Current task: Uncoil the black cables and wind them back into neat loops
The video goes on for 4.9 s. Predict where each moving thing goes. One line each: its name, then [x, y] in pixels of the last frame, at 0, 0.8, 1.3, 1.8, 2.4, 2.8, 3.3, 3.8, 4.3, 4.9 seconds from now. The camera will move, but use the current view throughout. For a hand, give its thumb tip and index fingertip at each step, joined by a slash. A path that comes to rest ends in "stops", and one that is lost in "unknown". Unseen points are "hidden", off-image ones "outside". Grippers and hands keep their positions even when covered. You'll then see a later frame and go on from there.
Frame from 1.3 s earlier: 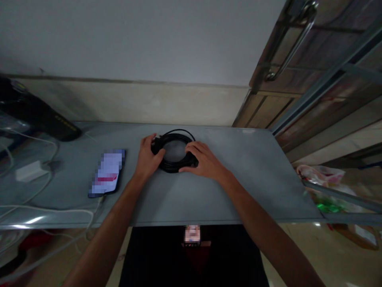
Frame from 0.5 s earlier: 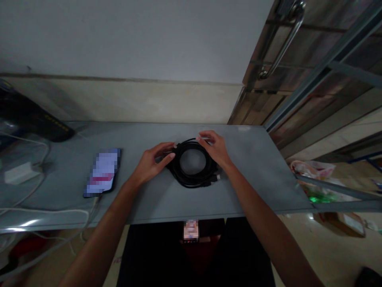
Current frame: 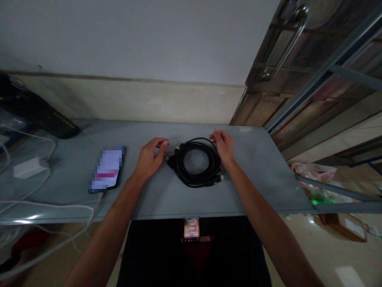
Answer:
bundle of coiled black cables: [196, 163] [196, 163] [196, 163] [196, 163] [196, 163] [196, 163] [196, 163] [198, 161] [230, 145] [229, 144]
right hand: [215, 127]/[211, 137] [222, 126]/[216, 138] [222, 125]/[217, 138] [223, 126]/[217, 138] [222, 125]/[216, 138] [222, 126]/[217, 138] [203, 144]/[208, 148] [189, 183]/[199, 174] [225, 160]/[231, 155] [232, 155]/[232, 156]

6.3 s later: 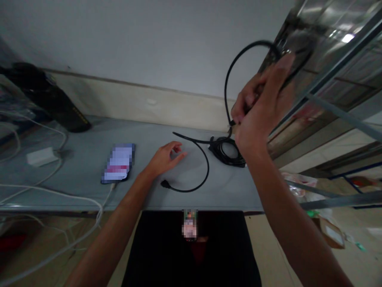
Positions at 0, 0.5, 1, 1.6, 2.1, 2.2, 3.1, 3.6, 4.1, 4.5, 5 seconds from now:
black cable: [218, 136] [189, 153] [182, 157] [187, 146] [207, 138] [208, 140] [193, 140] [198, 135] [198, 135] [191, 137] [190, 139]
left hand: [185, 154]/[182, 147] [179, 149]/[181, 146] [180, 145]/[179, 147] [180, 143]/[177, 142] [205, 137]/[204, 140] [208, 136]/[205, 140] [167, 127]/[171, 127] [156, 126]/[159, 125] [163, 123]/[170, 126] [185, 126]/[192, 130] [192, 133]/[196, 136]
right hand: [294, 57]/[239, 107] [185, 148]/[190, 153] [178, 194]/[181, 169] [182, 164]/[183, 159] [196, 147]/[197, 139] [197, 147]/[197, 140] [227, 132]/[222, 140] [250, 133]/[242, 136] [246, 131]/[239, 134] [211, 138]/[204, 137] [189, 154]/[186, 150]

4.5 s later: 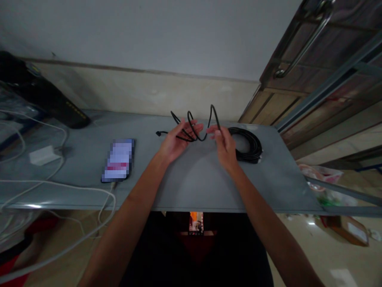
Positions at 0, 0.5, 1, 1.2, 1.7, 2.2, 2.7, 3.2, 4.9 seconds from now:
black cable: [194, 129] [193, 131] [193, 142] [195, 144] [195, 147] [189, 141] [189, 141] [187, 145] [187, 145]
left hand: [186, 117]/[195, 122] [195, 125]/[200, 128] [189, 121]/[195, 129] [192, 128]/[193, 134] [194, 138]/[187, 130] [179, 135]/[179, 128] [176, 129]/[176, 126] [175, 126]/[177, 125] [209, 149]/[208, 130]
right hand: [217, 131]/[210, 129] [191, 150]/[189, 145] [186, 158]/[188, 152] [185, 160]/[192, 160] [185, 164]/[196, 167] [189, 154]/[191, 151] [199, 144]/[198, 146] [223, 146]/[231, 131] unknown

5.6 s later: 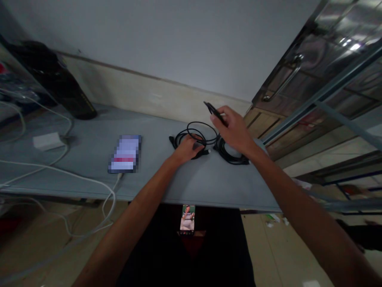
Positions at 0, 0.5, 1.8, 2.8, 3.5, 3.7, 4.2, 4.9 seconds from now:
black cable: [206, 128] [197, 131] [200, 126] [199, 132] stops
left hand: [203, 147]/[204, 142] [193, 137]/[196, 132] [194, 125]/[197, 130] [192, 126]/[197, 129] [186, 127]/[193, 130] [185, 128]/[191, 130] [184, 129]/[191, 127] [189, 129]/[197, 128]
right hand: [211, 115]/[215, 119] [194, 140]/[198, 137] [203, 135]/[199, 134] [197, 140]/[195, 140] [203, 136]/[199, 138] [206, 135]/[203, 138] [213, 133]/[209, 137] [210, 133]/[204, 135]

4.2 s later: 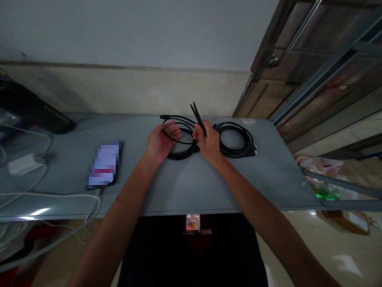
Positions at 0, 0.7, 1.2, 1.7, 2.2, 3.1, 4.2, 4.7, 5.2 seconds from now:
black cable: [186, 127] [184, 127] [193, 122] [216, 71] [205, 98] [184, 133] [178, 126] [177, 131] [176, 136]
left hand: [166, 125]/[173, 122] [171, 124]/[180, 122] [173, 128]/[176, 124] [170, 125]/[168, 125] [171, 126]/[170, 122] [169, 118]/[175, 116] [176, 123]/[175, 116] [166, 123]/[155, 118] unknown
right hand: [196, 126]/[195, 131] [192, 127]/[189, 130] [221, 90]/[211, 97] unknown

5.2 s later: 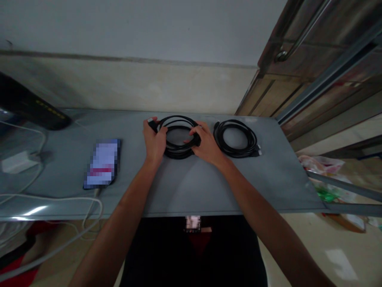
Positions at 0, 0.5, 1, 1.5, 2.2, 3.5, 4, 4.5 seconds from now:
right hand: [186, 143]/[189, 136] [181, 157]/[184, 139] [179, 161]/[184, 145] [181, 157]/[181, 136] [214, 146]/[221, 133] [232, 133]/[239, 135] [226, 143]/[230, 143] [232, 134]/[239, 140]

